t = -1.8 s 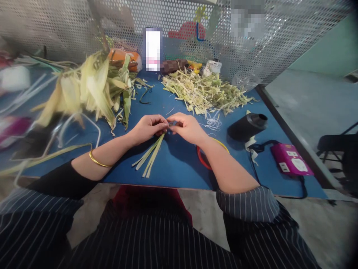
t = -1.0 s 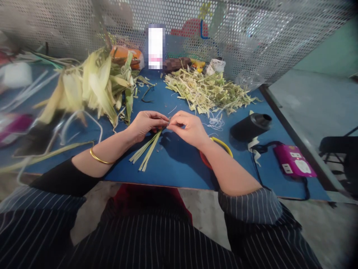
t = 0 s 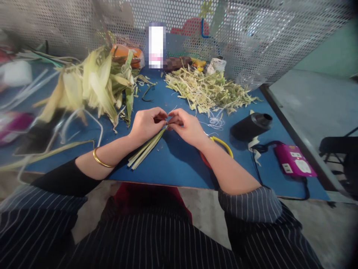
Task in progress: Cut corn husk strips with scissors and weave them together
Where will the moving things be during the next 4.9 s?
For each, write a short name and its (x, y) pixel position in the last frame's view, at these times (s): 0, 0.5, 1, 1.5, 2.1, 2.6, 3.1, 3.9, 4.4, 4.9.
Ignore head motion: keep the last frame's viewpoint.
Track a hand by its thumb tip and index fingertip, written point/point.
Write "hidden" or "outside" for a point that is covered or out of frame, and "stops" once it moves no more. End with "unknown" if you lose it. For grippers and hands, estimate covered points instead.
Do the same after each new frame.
bunch of corn husk strips: (158, 136) (159, 138) (160, 133) (157, 137) (161, 139) (162, 138) (163, 134) (151, 122) (141, 106) (139, 102)
red and yellow handled scissors: (210, 145) (210, 145) (210, 145) (210, 145) (210, 145) (210, 145) (210, 145) (210, 145) (204, 140) (196, 140)
right hand: (172, 125)/(169, 118) (169, 125)/(166, 122) (175, 119)/(175, 121) (172, 121)/(172, 126) (171, 121)/(174, 127) (169, 122)/(172, 124) (172, 118)/(171, 121) (168, 124)/(166, 127) (211, 149)/(213, 142) unknown

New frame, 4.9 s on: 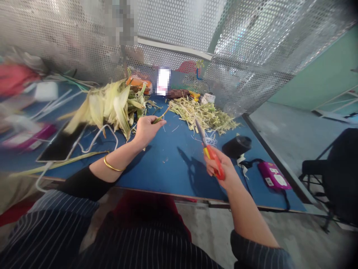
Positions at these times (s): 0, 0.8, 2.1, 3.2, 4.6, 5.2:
bunch of corn husk strips: (153, 123) (153, 123) (155, 125) (159, 133) (182, 129) (176, 134)
red and yellow handled scissors: (197, 154) (182, 152) (183, 151) stops
left hand: (165, 122)/(163, 125) (162, 122)/(162, 126) (164, 124)/(162, 130) (169, 123)/(170, 129) (181, 142)/(183, 138) (180, 139)/(180, 142)

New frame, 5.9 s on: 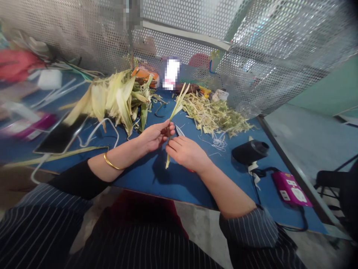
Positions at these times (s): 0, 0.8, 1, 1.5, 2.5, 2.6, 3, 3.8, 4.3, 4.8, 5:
bunch of corn husk strips: (171, 123) (181, 134) (181, 135) (175, 134) (183, 136) (183, 137) (180, 148) (172, 131) (170, 131) (173, 136) (174, 138)
left hand: (169, 121)/(172, 126) (184, 135)/(185, 140) (186, 141)/(185, 144) (178, 129)/(182, 133) (186, 140)/(187, 142) (187, 141)/(186, 143) (189, 147)/(188, 153) (176, 124)/(180, 126) (175, 125)/(179, 127) (177, 129)/(180, 131) (182, 134)/(184, 136)
right hand: (170, 150)/(168, 152) (185, 129)/(187, 131) (184, 129)/(187, 132) (187, 128)/(186, 133) (189, 128)/(188, 129) (187, 129)/(186, 131) (180, 133)/(176, 133) (178, 136)/(178, 143) (172, 142)/(178, 145) (184, 136)/(184, 143) (192, 130)/(190, 131)

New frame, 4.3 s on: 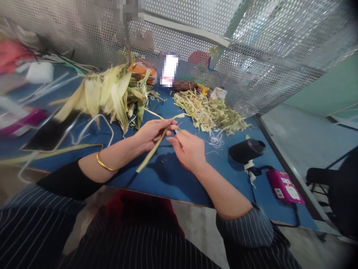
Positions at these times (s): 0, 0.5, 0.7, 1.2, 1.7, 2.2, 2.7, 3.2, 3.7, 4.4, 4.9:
bunch of corn husk strips: (167, 129) (170, 134) (171, 136) (180, 146) (166, 128) (171, 133) (173, 133) (179, 131) (181, 133) (180, 132) (170, 131)
left hand: (172, 122)/(177, 125) (174, 127)/(177, 129) (179, 131)/(182, 134) (184, 145)/(187, 150) (168, 120)/(173, 121) (169, 122)/(174, 123) (173, 124)/(177, 126) (178, 125)/(182, 131) (179, 129)/(183, 132) (180, 128)/(178, 126) (175, 124)/(172, 123)
right hand: (169, 139)/(175, 143) (181, 134)/(182, 141) (190, 127)/(187, 129) (182, 131)/(180, 135) (171, 144)/(167, 140) (171, 144)/(167, 137) (174, 140)/(174, 140) (188, 126)/(187, 130) (187, 127)/(187, 132) (185, 127)/(185, 131) (175, 139)/(169, 134)

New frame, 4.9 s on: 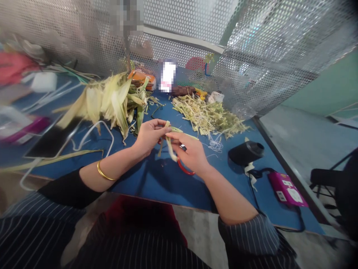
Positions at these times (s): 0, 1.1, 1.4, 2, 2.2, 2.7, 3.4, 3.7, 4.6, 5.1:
bunch of corn husk strips: (169, 135) (175, 133) (174, 134) (176, 140) (176, 139) (177, 135) (176, 135) (177, 135) (177, 141) (182, 147)
left hand: (174, 129)/(170, 128) (176, 134)/(176, 132) (176, 134)/(175, 132) (179, 142)/(177, 141) (179, 140)/(176, 140) (178, 137)/(174, 134) (178, 137)/(173, 134) (179, 138)/(174, 134) (180, 143)/(181, 141) (182, 150)/(183, 148)
right hand: (174, 143)/(167, 138) (183, 132)/(183, 135) (182, 139)/(179, 138) (193, 129)/(185, 127) (187, 133)/(183, 126) (185, 135)/(185, 142) (184, 138)/(183, 143) (185, 138)/(184, 144) (183, 137)/(180, 137) (183, 137)/(184, 141)

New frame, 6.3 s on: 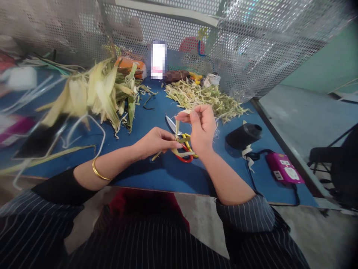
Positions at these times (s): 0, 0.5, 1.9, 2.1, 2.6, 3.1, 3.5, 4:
bunch of corn husk strips: (177, 140) (168, 127) (162, 124) (164, 121) (161, 122) (160, 121) (164, 122) (172, 133)
left hand: (183, 147)/(178, 150) (175, 127)/(174, 132) (170, 120)/(168, 125) (169, 122)/(169, 122) (164, 119)/(166, 118) (164, 114)/(167, 119) (168, 121)/(166, 124) (176, 133)/(171, 139)
right hand: (195, 111)/(192, 115) (193, 109)/(195, 108) (159, 137)/(164, 146) (164, 134)/(166, 143) (159, 146)/(166, 153) (171, 126)/(173, 128) (168, 130)/(170, 137) (175, 122)/(176, 127)

